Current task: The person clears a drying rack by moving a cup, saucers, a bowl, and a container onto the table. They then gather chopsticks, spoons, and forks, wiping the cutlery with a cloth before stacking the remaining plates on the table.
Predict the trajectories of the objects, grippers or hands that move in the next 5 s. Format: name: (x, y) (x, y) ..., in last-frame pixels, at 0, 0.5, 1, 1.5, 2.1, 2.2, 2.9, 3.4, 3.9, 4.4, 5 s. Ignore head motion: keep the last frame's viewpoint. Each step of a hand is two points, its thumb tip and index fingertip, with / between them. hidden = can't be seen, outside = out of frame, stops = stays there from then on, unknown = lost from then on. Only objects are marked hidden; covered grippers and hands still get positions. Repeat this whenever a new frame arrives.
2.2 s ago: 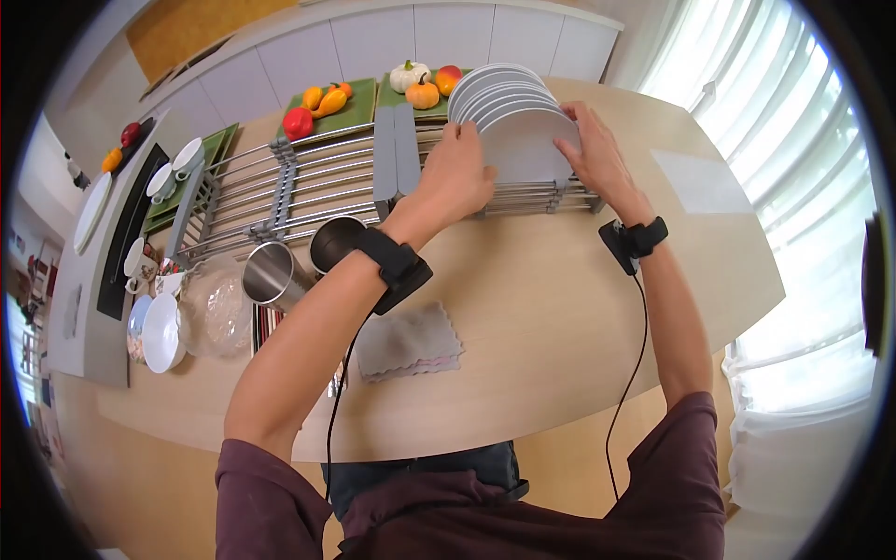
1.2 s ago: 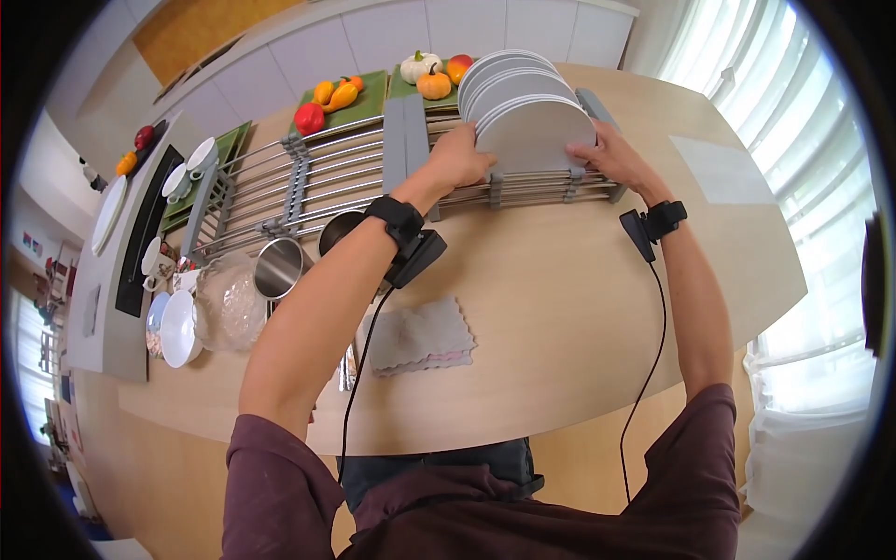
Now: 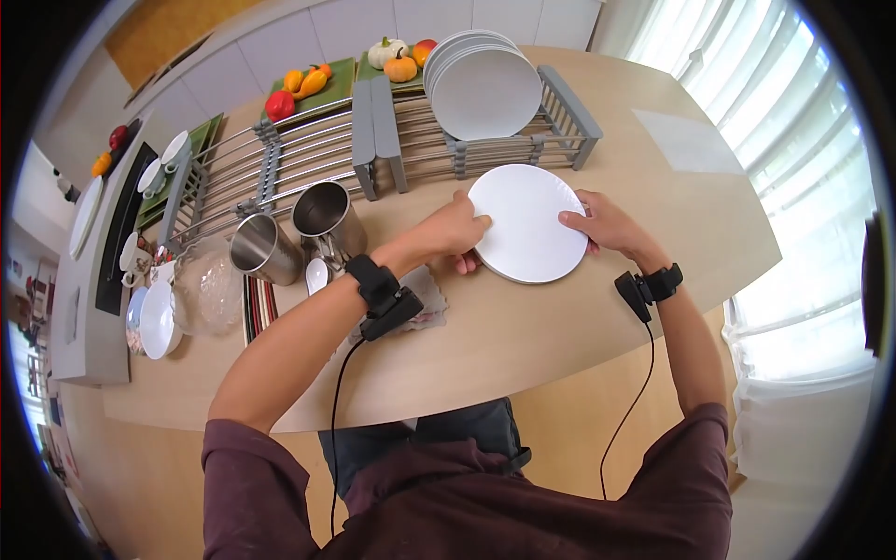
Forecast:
small stack of white plates: (486, 95) (486, 95) (490, 93) (492, 99) (535, 137) (534, 192) (531, 215) (529, 216) (529, 216) (529, 216) hidden
white plate: hidden hidden hidden hidden hidden (477, 83) (477, 83) (477, 83) (481, 83) (502, 58) (529, 209)
left hand: (488, 220)/(471, 215) (483, 207)/(455, 184) (456, 111)/(431, 90) (443, 105)/(439, 94) (468, 115)/(462, 101) (483, 174)/(474, 154) (482, 205)/(463, 190) (485, 165)/(455, 146) (447, 98)/(431, 86) (446, 37)/(437, 33) (467, 190)/(464, 175)
right hand: (560, 214)/(561, 213) (573, 201)/(578, 198) (528, 88)/(531, 65) (527, 95)/(523, 86) (583, 108)/(583, 116) (574, 164)/(575, 169) (564, 188)/(578, 182) (577, 156)/(585, 151) (525, 72)/(524, 59) (557, 28)/(559, 40) (559, 166)/(570, 178)

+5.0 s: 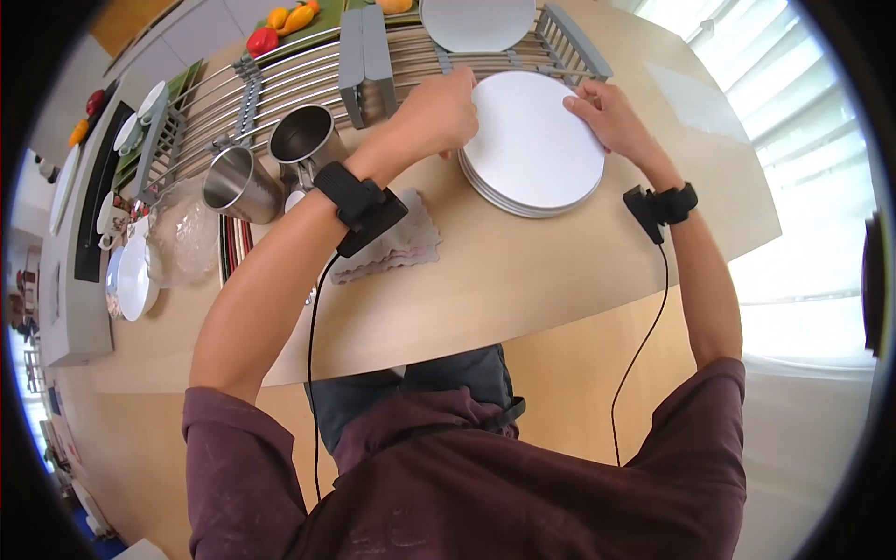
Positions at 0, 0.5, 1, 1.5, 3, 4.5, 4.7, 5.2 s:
white plate: (477, 14) (477, 14) (477, 14) (477, 14) outside (538, 141) stops
left hand: (466, 114)/(462, 99) (484, 126)/(461, 108) (505, 290)/(512, 226) (512, 327)/(539, 308) outside (499, 117)/(475, 109) (495, 118)/(475, 106) (497, 77)/(448, 54)
right hand: (567, 99)/(578, 113) (568, 102)/(580, 110) (567, 105)/(574, 116) (609, 53)/(607, 61) outside (603, 116)/(576, 119) (597, 118)/(575, 116) (634, 64)/(629, 60)

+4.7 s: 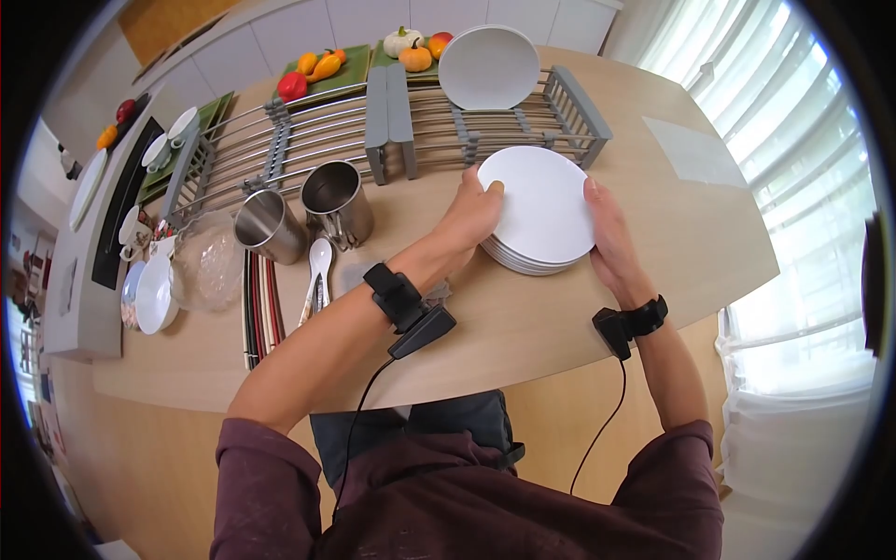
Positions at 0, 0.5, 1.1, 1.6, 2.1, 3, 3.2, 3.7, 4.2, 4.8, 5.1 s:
white plate: (489, 69) (489, 69) (492, 67) (493, 71) (524, 58) (539, 199) (536, 200) (539, 205) stops
white plate: hidden hidden hidden hidden hidden (488, 62) (488, 62) (488, 62) (488, 62) (493, 67) (512, 31)
left hand: (502, 184)/(485, 171) (505, 149)/(463, 123) (466, 80)/(440, 64) (468, 74)/(442, 58) (462, 52)/(451, 31) (485, 182)/(471, 171) (485, 185)/(463, 176) (495, 192)/(468, 179) (464, 70)/(447, 62) (457, 74)/(447, 71) (458, 40)/(444, 31)
right hand: (592, 183)/(575, 179) (627, 130)/(624, 124) (533, 64)/(537, 50) (523, 63)/(527, 58) (574, 46)/(567, 49) (578, 177)/(585, 179) (582, 165)/(581, 169) (596, 160)/(567, 169) (555, 45)/(554, 42) (526, 58)/(523, 58) (566, 26)/(556, 23)

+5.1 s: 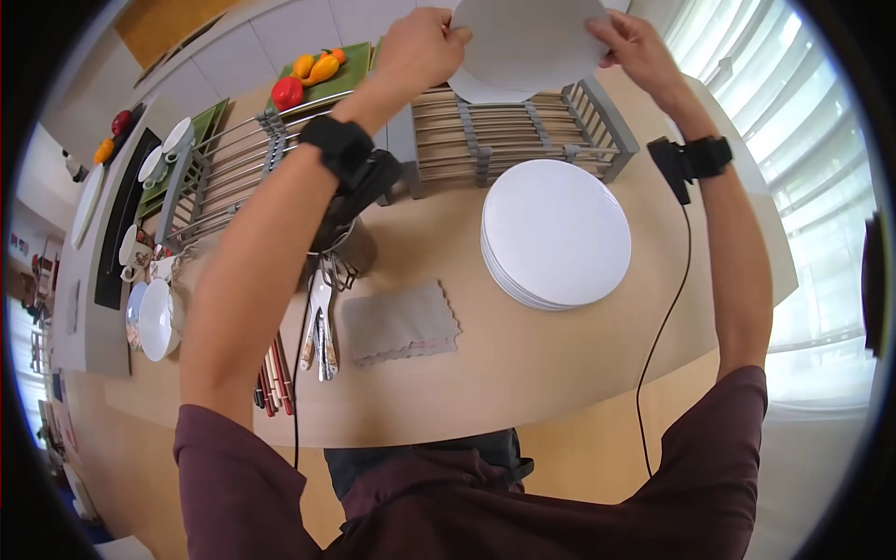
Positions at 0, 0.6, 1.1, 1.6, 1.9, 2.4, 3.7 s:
white plate: (529, 31) (567, 227) (561, 227) (558, 228) (559, 230) (559, 230) hidden
white plate: (493, 67) (493, 67) (493, 67) (493, 67) (493, 67) (500, 62) (565, 228)
left hand: (465, 41)/(448, 30) (503, 214)/(495, 193) (504, 214)/(477, 217) (532, 244)/(479, 190) (506, 138)/(450, 82) (473, 81)/(464, 83) (497, 226)/(482, 208)
right hand: (591, 24)/(578, 20) (614, 204)/(615, 208) (610, 193)/(616, 193) (621, 193)/(603, 186) (625, 109)/(622, 105) (541, 57)/(539, 50) (616, 196)/(623, 207)

